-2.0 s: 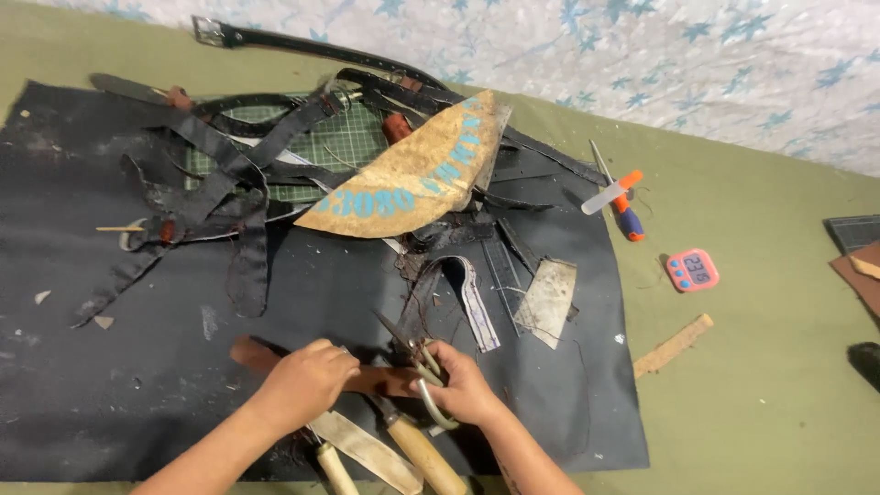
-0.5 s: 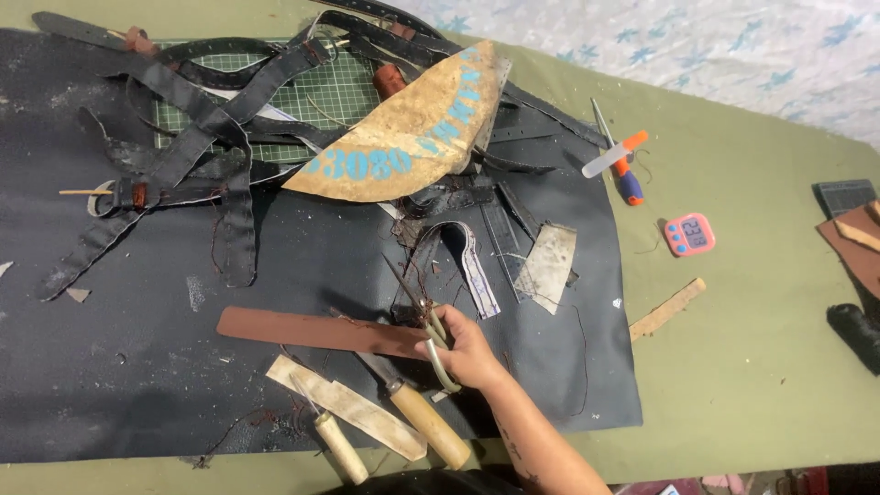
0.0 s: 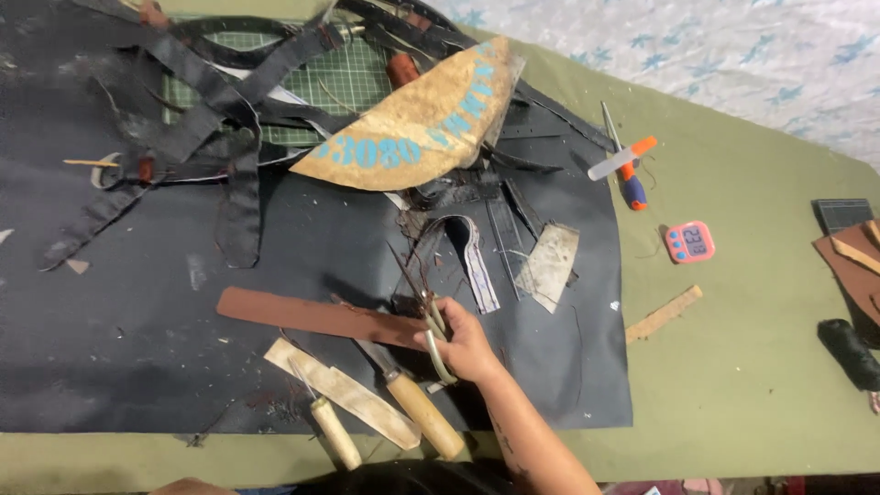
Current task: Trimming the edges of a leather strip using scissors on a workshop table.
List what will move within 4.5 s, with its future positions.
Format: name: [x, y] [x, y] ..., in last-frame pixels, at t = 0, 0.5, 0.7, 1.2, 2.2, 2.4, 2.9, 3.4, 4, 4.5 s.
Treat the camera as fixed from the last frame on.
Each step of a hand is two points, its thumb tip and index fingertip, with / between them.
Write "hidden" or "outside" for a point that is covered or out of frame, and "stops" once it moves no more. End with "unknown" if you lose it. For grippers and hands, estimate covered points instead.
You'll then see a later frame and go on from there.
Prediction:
brown leather strip: [327, 319] [322, 326] [326, 323] [323, 320] [373, 340] [376, 338] [376, 337] [388, 346] [371, 363] [392, 369]
large metal scissors: [428, 311] [426, 311] [431, 300] [441, 298] [440, 401] [441, 399] [443, 398] [445, 401] [484, 364] [489, 332]
left hand: outside [374, 378]/[379, 357] [370, 368]/[370, 348] [392, 323]/[396, 304] [372, 318]/[398, 312] [367, 336]/[399, 302] [373, 334]/[400, 288] [384, 343]/[409, 293] [386, 367]/[412, 325] [408, 378]/[418, 377]
right hand: [418, 342]/[429, 321] [422, 339]/[428, 317] [427, 330]/[434, 309] [432, 323]/[442, 307] [479, 475]/[422, 412] [485, 473]/[423, 414] [489, 451]/[425, 410] [490, 452]/[424, 409] [472, 382]/[463, 363] [448, 359]/[466, 338]

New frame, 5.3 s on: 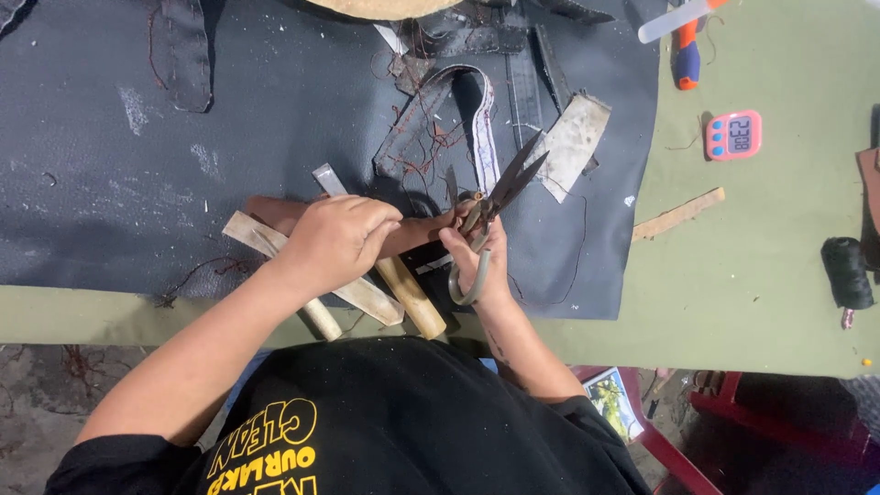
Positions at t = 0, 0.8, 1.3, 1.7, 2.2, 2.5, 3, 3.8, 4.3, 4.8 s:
brown leather strip: [392, 235] [379, 226] [385, 217] [379, 218] [369, 210] [362, 211] [345, 211] [358, 214] [344, 213] [340, 179]
large metal scissors: [485, 213] [507, 207] [507, 200] [505, 197] [505, 200] [505, 201] [496, 205] [495, 205] [474, 218] [450, 251]
left hand: [392, 219]/[398, 219] [388, 227]/[393, 212] [385, 208]/[384, 203] [377, 200]/[378, 199] [337, 176]/[346, 179] [339, 179]/[330, 169] [413, 209]/[400, 220] [376, 412]/[393, 392] [424, 215]/[424, 203] [359, 178]/[371, 173]
right hand: [443, 227]/[459, 211] [462, 219]/[473, 206] [462, 213]/[470, 201] [459, 211]/[470, 199] [462, 211]/[471, 201] [462, 213]/[471, 202] [455, 214]/[470, 205] [455, 215]/[467, 208] [437, 224]/[454, 211] [434, 294]/[423, 244]

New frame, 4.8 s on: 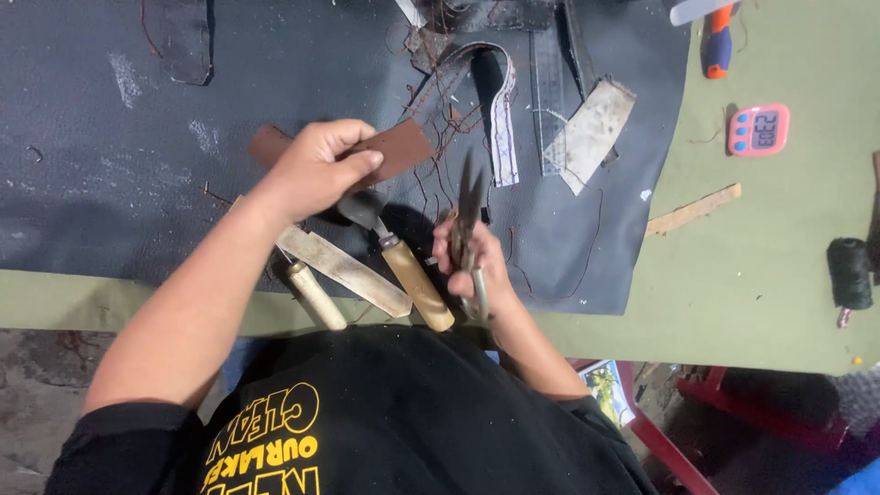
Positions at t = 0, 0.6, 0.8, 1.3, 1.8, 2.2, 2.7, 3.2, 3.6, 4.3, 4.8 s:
brown leather strip: [355, 162] [343, 197] [344, 194] [357, 202] [344, 158] [348, 185] [367, 198] [364, 201] [370, 199] [404, 203] [410, 213]
large metal scissors: [466, 242] [437, 237] [437, 234] [527, 201] [466, 283] [441, 267] [445, 272] [443, 272] [443, 270] [456, 268] [453, 273]
left hand: [375, 162]/[388, 157] [380, 204]/[388, 173] [382, 202]/[386, 181] [424, 253]/[409, 250] [364, 175]/[378, 179] [365, 197]/[390, 181] [385, 212]/[403, 201] [389, 229]/[406, 208] [394, 227]/[412, 203] [427, 223]/[386, 233] [426, 242]/[393, 244]
right hand: [449, 286]/[437, 232] [458, 290]/[426, 251] [453, 294]/[425, 247] [475, 213]/[497, 199] [450, 329]/[435, 264] [467, 330]/[420, 276] [473, 340]/[420, 287] [478, 338]/[423, 288] [477, 336]/[422, 286] [494, 330]/[427, 275] [496, 338]/[426, 278]

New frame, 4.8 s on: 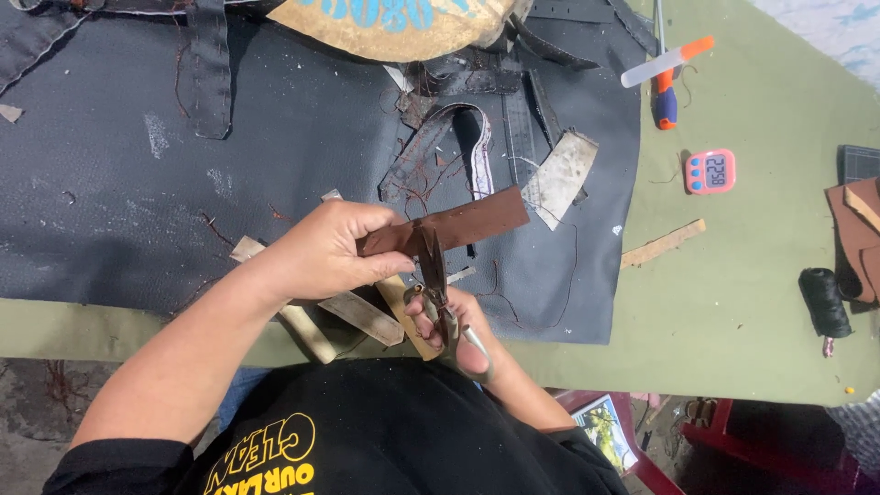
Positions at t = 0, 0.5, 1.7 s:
brown leather strip: [396, 238] [370, 251] [422, 235]
large metal scissors: [439, 300] [613, 244] [477, 210]
left hand: [411, 263]/[382, 265] [377, 267]/[373, 264] [323, 252]/[348, 238]
right hand: [481, 361]/[415, 308] [639, 300]/[545, 248] [525, 228]/[523, 212]

